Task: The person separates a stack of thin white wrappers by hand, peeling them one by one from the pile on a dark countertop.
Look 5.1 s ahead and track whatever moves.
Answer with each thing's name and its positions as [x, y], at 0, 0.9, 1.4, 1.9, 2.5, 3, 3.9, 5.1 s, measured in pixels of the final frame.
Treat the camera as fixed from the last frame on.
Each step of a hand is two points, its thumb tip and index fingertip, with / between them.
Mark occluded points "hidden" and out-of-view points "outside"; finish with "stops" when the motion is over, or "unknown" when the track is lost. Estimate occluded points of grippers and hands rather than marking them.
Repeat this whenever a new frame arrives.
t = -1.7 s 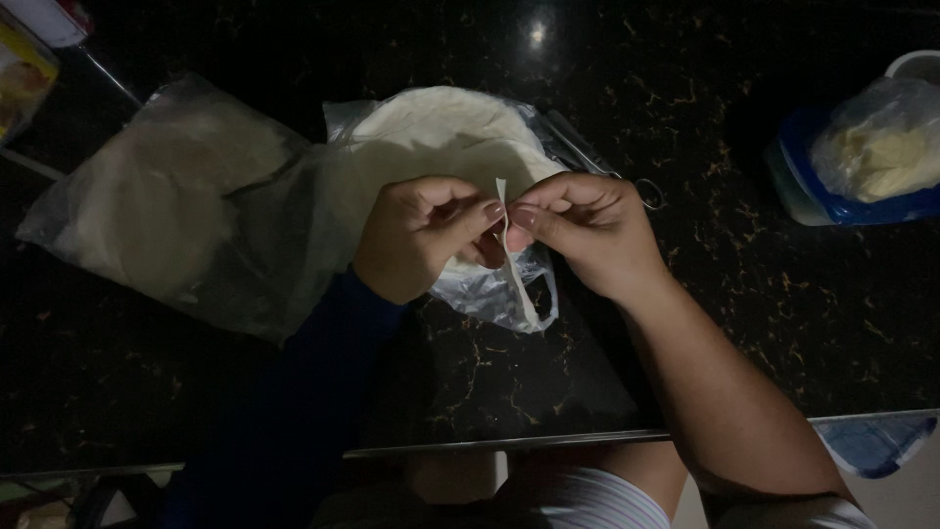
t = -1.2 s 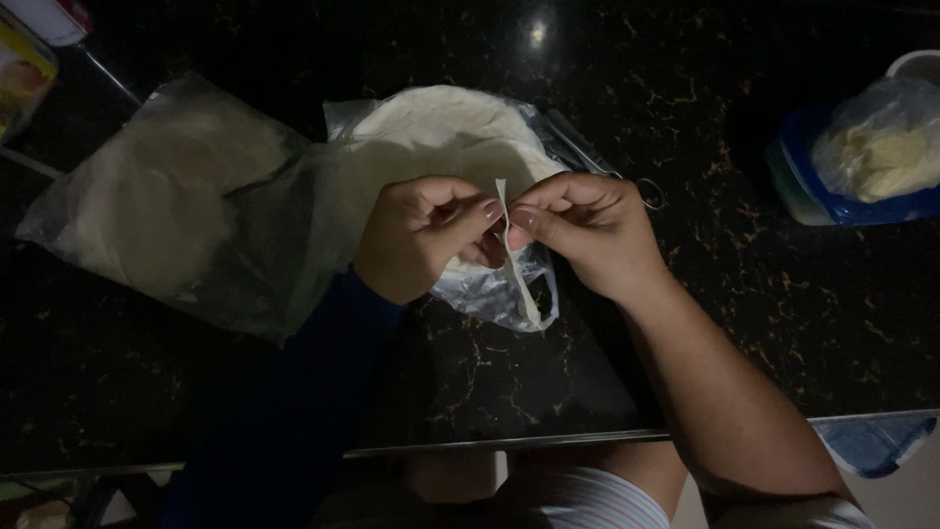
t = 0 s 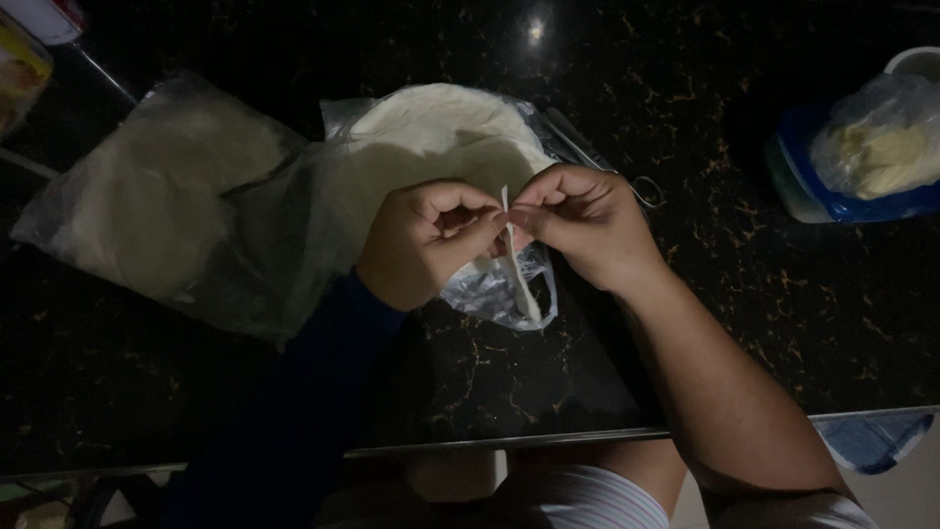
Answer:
thin white wrapper bunch: [514, 262] [504, 268] [508, 258] [511, 249] [509, 212] [507, 154] [515, 140] [577, 137]
thin white wrapper: hidden hidden hidden hidden [489, 214] [468, 172] [462, 155] [392, 154]
left hand: [498, 217]/[506, 221] [498, 228]/[500, 228] [496, 223]/[495, 216] [498, 219]/[500, 211] [480, 201]/[471, 206] [437, 171]/[423, 151] [450, 160]/[458, 172] [380, 135]/[363, 108]
right hand: [520, 213]/[518, 213] [521, 219]/[517, 213] [517, 221]/[511, 207] [527, 214]/[514, 203] [533, 194]/[524, 191] [547, 157]/[538, 161] [558, 154]/[555, 163] [620, 94]/[613, 101]

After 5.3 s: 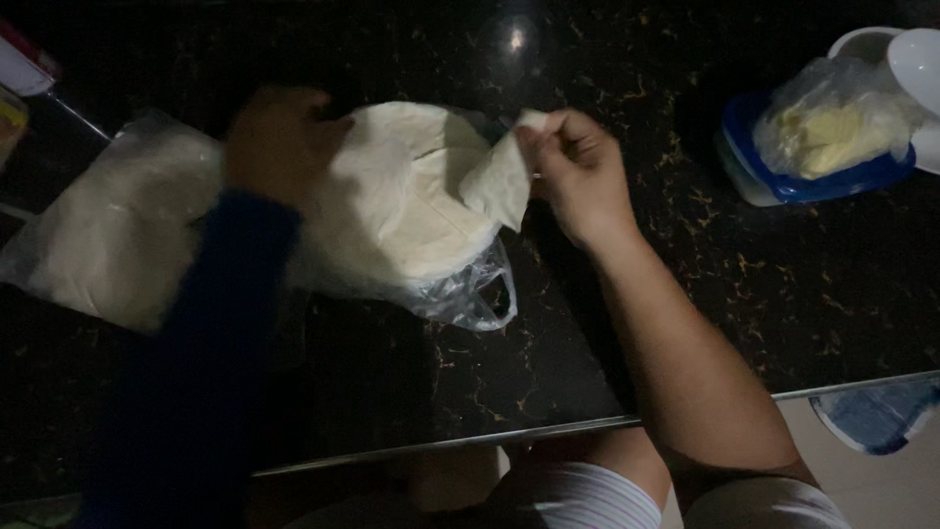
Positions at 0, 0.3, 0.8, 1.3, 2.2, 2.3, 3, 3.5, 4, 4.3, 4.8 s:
thin white wrapper bunch: [504, 176] [474, 227] [451, 241] [451, 246] [450, 249] [449, 249] [452, 259] stops
left hand: [349, 131]/[314, 101] [454, 209]/[462, 198] [446, 211]/[453, 215] [445, 210]/[454, 220] [444, 210]/[451, 222] [445, 211]/[449, 223] [453, 221]/[455, 218] [451, 222]/[458, 221] [453, 223]/[458, 219] [453, 226]/[456, 218] [458, 228]/[452, 211]
right hand: [529, 132]/[525, 140] [487, 183]/[478, 181] [480, 211]/[468, 205] [478, 217]/[467, 210] [475, 219]/[466, 214] [475, 218]/[466, 215] [478, 219]/[471, 219] [479, 217]/[472, 217] [474, 219]/[474, 221] [474, 221]/[472, 219] [478, 220]/[472, 209]

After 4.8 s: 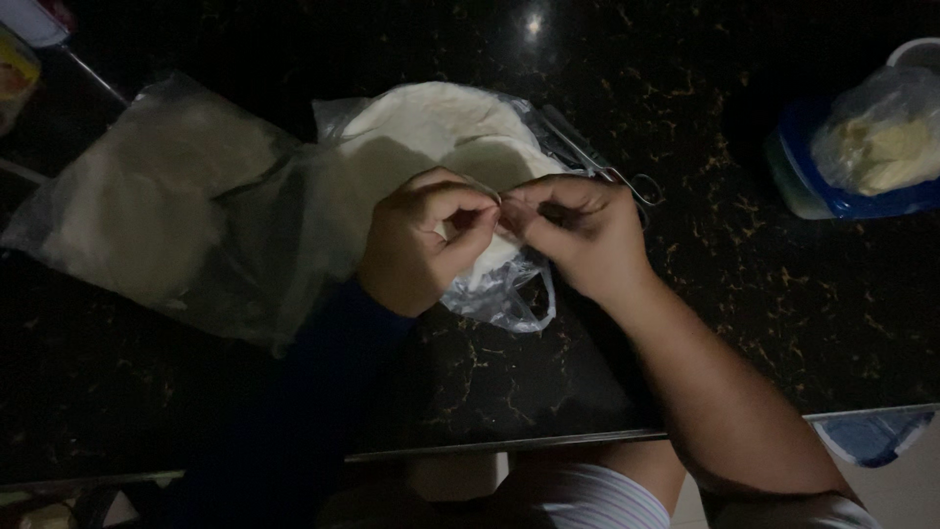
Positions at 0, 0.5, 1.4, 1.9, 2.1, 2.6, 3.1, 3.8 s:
thin white wrapper bunch: [489, 250] [490, 232] [495, 226] [502, 192] [506, 175] [502, 202] [509, 184] [558, 162]
thin white wrapper: hidden hidden hidden hidden [484, 189] [486, 209] [464, 189] [430, 170]
left hand: [495, 219]/[491, 201] [491, 208]/[495, 201] [486, 194]/[486, 188] [483, 193]/[482, 185] [467, 179]/[469, 180] [483, 185]/[480, 170] [442, 154]/[448, 152] [409, 136]/[403, 133]
right hand: [515, 212]/[508, 200] [517, 205]/[508, 194] [517, 205]/[508, 197] [491, 215]/[492, 169] [513, 182]/[495, 175] [526, 189]/[512, 177] [530, 156]/[525, 156] [579, 126]/[577, 132]

